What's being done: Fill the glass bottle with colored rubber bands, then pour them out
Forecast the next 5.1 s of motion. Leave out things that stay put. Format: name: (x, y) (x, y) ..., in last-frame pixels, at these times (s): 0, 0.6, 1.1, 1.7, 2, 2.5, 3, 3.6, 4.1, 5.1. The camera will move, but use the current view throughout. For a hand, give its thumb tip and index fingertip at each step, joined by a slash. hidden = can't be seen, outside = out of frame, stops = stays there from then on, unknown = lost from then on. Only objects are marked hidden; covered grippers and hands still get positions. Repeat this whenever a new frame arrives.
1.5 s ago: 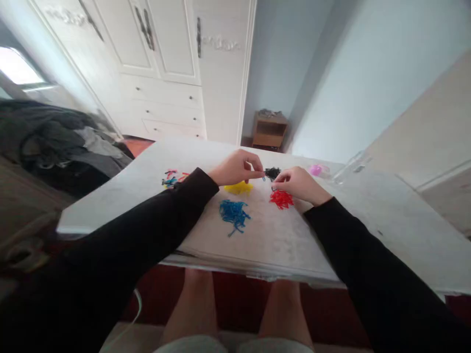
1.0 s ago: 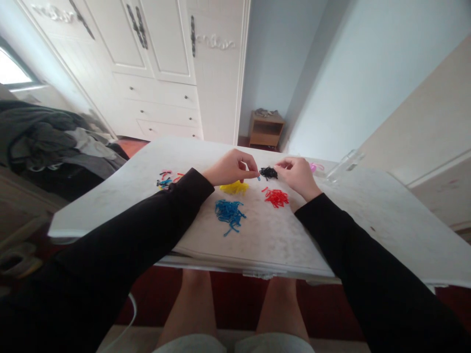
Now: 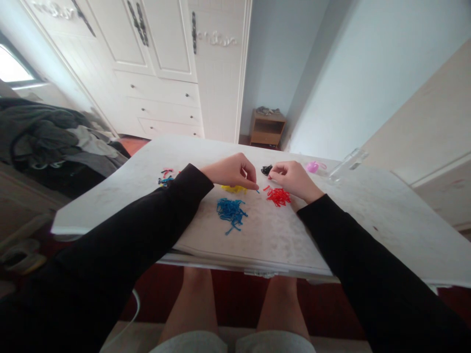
blue rubber band: (258, 191) (247, 209) hidden hidden hidden hidden hidden hidden hidden hidden
left hand: (259, 190)/(252, 189) (249, 207)/(245, 205) (234, 194)/(230, 191) (231, 188)/(231, 187) (240, 176)/(234, 174) (237, 168)/(234, 168) (237, 160)/(231, 161) (187, 157)/(180, 158) (169, 186)/(170, 178) (171, 175)/(173, 176)
right hand: (272, 175)/(269, 180) (270, 173)/(271, 180) (269, 174)/(271, 182) (252, 205)/(249, 210) (251, 203)/(244, 202) (236, 235)/(227, 209) (229, 220)/(225, 205) (268, 169)/(266, 167) (271, 169)/(269, 169) (270, 174)/(267, 170)

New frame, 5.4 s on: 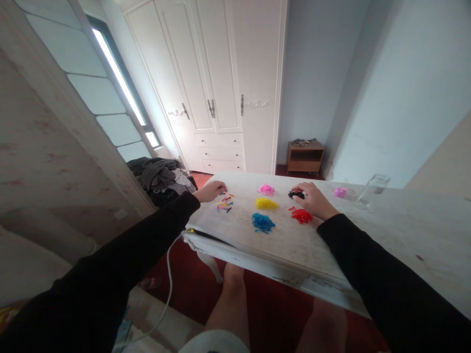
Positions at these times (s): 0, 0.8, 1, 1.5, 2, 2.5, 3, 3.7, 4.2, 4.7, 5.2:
bunch of mixed-color rubber bands: (223, 192) (282, 187) (283, 193) stops
black rubber band: hidden hidden hidden hidden (289, 191) (297, 184) (301, 190) hidden hidden hidden hidden
left hand: (227, 190)/(225, 193) (287, 186)/(287, 188) (286, 194)/(289, 194) (286, 194)/(289, 190) (287, 197)/(286, 194) (287, 193)/(283, 192) stops
right hand: (294, 197)/(292, 194) (294, 188)/(295, 191) (288, 191)/(290, 193) (286, 192)/(286, 194) (291, 191)/(290, 195) (302, 185)/(302, 188) (303, 190)/(305, 193) (286, 192)/(289, 194) (295, 188)/(296, 191) (294, 188)/(295, 191) (291, 189)/(290, 191)

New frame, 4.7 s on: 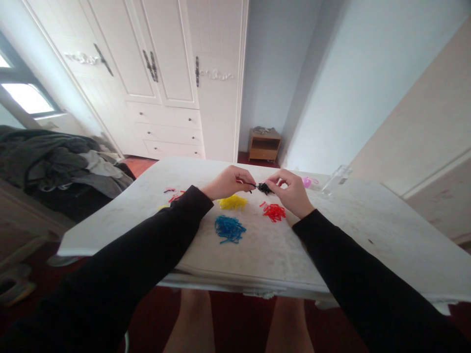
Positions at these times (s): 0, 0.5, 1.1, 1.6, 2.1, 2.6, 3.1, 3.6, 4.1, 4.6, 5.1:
bunch of mixed-color rubber bands: (251, 187) (251, 187) (228, 175) (230, 170) (251, 186) stops
left hand: (256, 190)/(254, 187) (255, 188)/(256, 187) (227, 175)/(234, 177) (230, 173)/(235, 168) (254, 189)/(260, 176) (256, 189)/(254, 184) (256, 187)/(252, 187) (258, 187)/(253, 187) (257, 187)/(253, 189) (254, 184)/(251, 185) (255, 186)/(251, 186)
right hand: (267, 181)/(267, 185) (264, 183)/(263, 185) (267, 181)/(264, 183) (266, 182)/(264, 185) (257, 190)/(257, 187) (261, 186)/(259, 190) (267, 181)/(266, 185) (259, 186)/(259, 189) (268, 184)/(268, 185) (273, 183)/(273, 185) (276, 183)/(276, 185)

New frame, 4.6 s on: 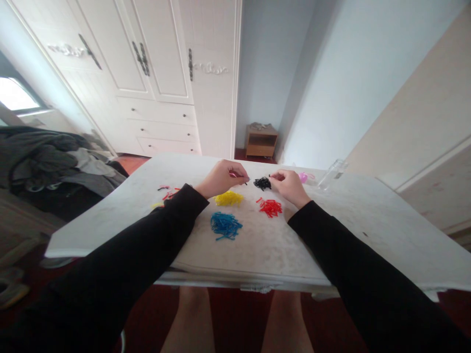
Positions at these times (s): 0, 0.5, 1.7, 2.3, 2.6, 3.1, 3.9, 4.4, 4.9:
blue rubber band: hidden hidden (251, 183) (251, 182) (234, 221) hidden hidden hidden hidden
left hand: (250, 180)/(247, 181) (251, 182)/(247, 182) (256, 189)/(250, 184) (253, 188)/(247, 182) (254, 186)/(248, 179) (255, 186)/(250, 180) (256, 185)/(249, 178) (255, 185)/(250, 180) (254, 188)/(255, 176)
right hand: (269, 179)/(269, 181) (272, 178)/(273, 181) (251, 186)/(251, 188) (254, 183)/(254, 187) (234, 226)/(237, 228) (249, 190)/(249, 191) (278, 176)/(277, 174) (279, 176)/(277, 178) (254, 187)/(252, 187)

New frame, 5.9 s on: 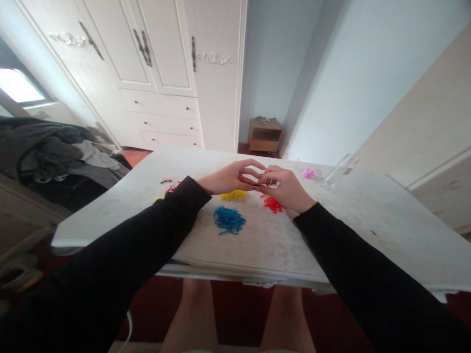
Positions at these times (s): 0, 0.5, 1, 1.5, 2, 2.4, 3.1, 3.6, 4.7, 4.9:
bunch of mixed-color rubber bands: hidden hidden hidden hidden hidden hidden (171, 184) (172, 187) (180, 180) (200, 174)
left hand: (258, 193)/(266, 173) (251, 178)/(252, 164) (231, 168)/(232, 162) (227, 163)/(231, 162) (227, 162)/(230, 160) (227, 159)/(229, 158) (173, 175)/(173, 172) (176, 188)/(177, 185) (185, 179)/(180, 181) (203, 171)/(200, 173)
right hand: (252, 187)/(257, 189) (266, 173)/(270, 176) (282, 167)/(282, 169) (283, 174)/(283, 174) (282, 175)/(280, 177) (283, 174)/(281, 176) (282, 176)/(279, 179) stops

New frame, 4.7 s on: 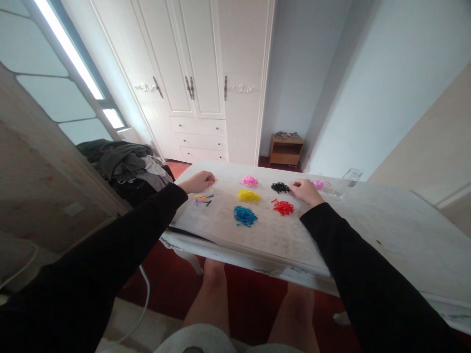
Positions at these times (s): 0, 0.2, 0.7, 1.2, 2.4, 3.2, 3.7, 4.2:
bunch of mixed-color rubber bands: (211, 184) (225, 180) (258, 179) (258, 184) (261, 183) (262, 189) stops
left hand: (215, 184)/(211, 185) (228, 179)/(226, 180) (264, 179)/(264, 178) (262, 185)/(263, 182) (265, 186)/(265, 180) (266, 192)/(265, 184) stops
right hand: (291, 187)/(290, 191) (291, 187)/(290, 191) (277, 183)/(275, 181) (268, 190)/(262, 184) (268, 189)/(263, 179) (283, 197)/(280, 196) (271, 190)/(268, 190) (279, 189)/(279, 192)

